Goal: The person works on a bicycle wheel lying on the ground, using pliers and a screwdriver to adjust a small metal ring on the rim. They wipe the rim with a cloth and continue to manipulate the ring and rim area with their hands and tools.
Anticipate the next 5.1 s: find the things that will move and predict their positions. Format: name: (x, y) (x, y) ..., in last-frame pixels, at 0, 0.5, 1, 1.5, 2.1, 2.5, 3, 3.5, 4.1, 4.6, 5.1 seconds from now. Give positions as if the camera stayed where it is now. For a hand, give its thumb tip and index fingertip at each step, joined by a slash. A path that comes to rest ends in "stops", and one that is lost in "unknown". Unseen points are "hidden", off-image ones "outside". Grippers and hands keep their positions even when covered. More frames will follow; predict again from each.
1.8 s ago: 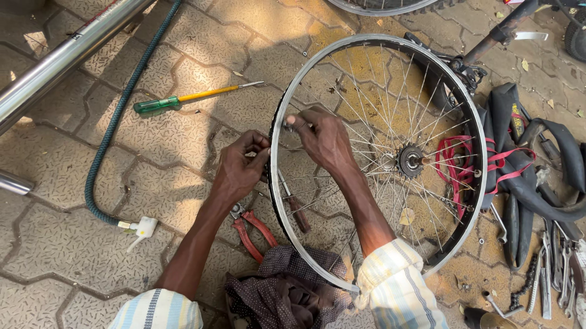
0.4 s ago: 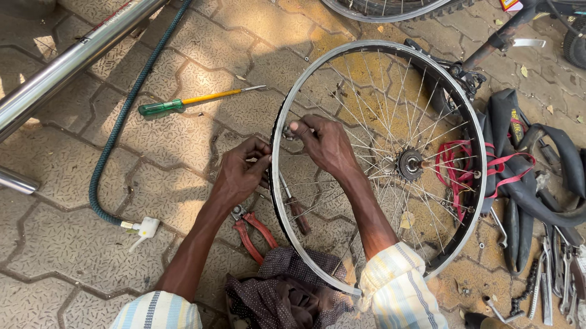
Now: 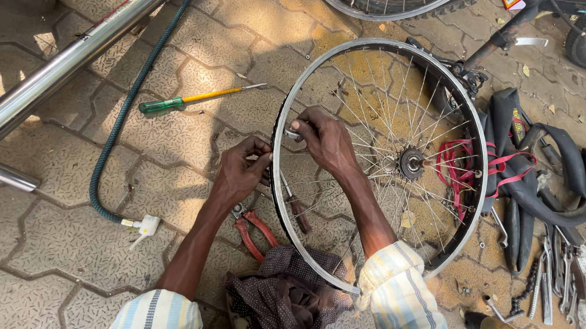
left hand: (271, 158)/(271, 155) (270, 161)/(270, 156) (269, 162)/(270, 155) (269, 161)/(268, 157) (260, 156)/(259, 158) (245, 164)/(252, 158) (269, 142)/(272, 130) (272, 145)/(275, 140) (267, 144)/(264, 156) (269, 144)/(274, 132) (270, 141)/(273, 139)
right hand: (297, 126)/(302, 121) (293, 130)/(299, 127) (289, 133)/(296, 128) (292, 130)/(295, 127) (282, 146)/(284, 132) (286, 156)/(292, 129) (293, 134)/(297, 133) (291, 137)/(291, 135) (294, 134)/(303, 119) (296, 140)/(295, 121) (282, 159)/(287, 136)

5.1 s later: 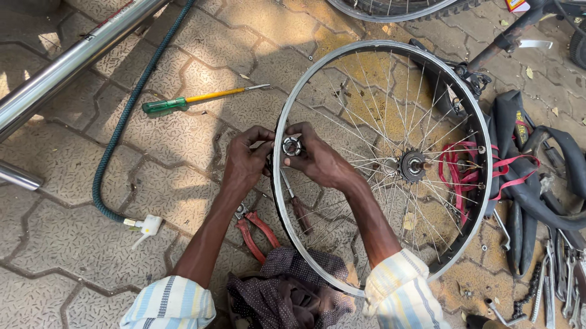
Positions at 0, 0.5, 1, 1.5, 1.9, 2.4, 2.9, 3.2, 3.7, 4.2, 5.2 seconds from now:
round metal spoke wrench: (291, 146) (293, 138) (293, 133) (290, 135) (291, 129) (295, 134) (297, 134) (300, 130) (296, 134) stops
left hand: (272, 142)/(275, 140) (275, 134)/(280, 130) (272, 158)/(277, 151) (255, 158)/(255, 153) (282, 127)/(280, 126) (289, 130)/(284, 125) (278, 120)/(290, 132) (279, 117)/(290, 135) (280, 120)/(291, 127) (277, 124)/(285, 126) (280, 131)/(282, 125)
right hand: (284, 160)/(289, 137) (294, 131)/(293, 144) (291, 134)/(294, 126) (287, 140)/(289, 131) (293, 128)/(291, 121) (300, 130)/(304, 124) (307, 145)/(303, 119) (302, 138)/(303, 125) (296, 123)/(302, 139) (296, 124)/(292, 134) (291, 145)/(295, 124)

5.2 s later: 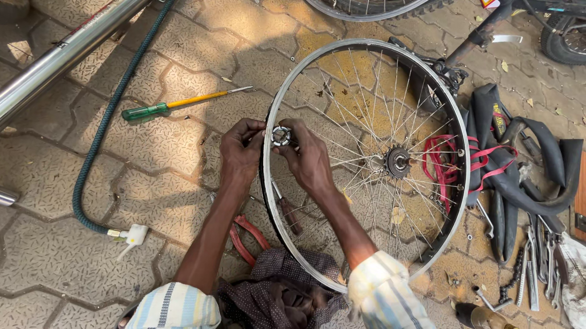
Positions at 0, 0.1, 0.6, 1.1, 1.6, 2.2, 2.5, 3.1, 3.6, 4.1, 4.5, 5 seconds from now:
right hand: (277, 146)/(281, 125) (282, 140)/(279, 124) (271, 146)/(277, 118) (283, 129)/(280, 145) (286, 135)/(282, 130) (285, 127)/(283, 130) (274, 148)/(280, 129) (281, 133)/(279, 126) (284, 129)/(282, 136) stops

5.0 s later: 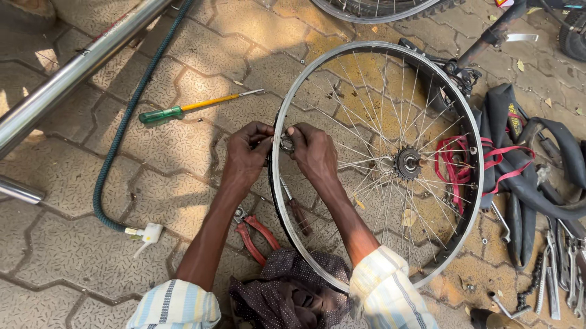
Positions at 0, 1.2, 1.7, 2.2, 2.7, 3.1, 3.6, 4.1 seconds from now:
right hand: (293, 134)/(292, 137) (294, 134)/(293, 139) (291, 138)/(290, 138) (296, 133)/(293, 134) (294, 136)/(293, 143) (293, 139)/(290, 140) (293, 140)/(288, 133) (287, 148)/(294, 140)

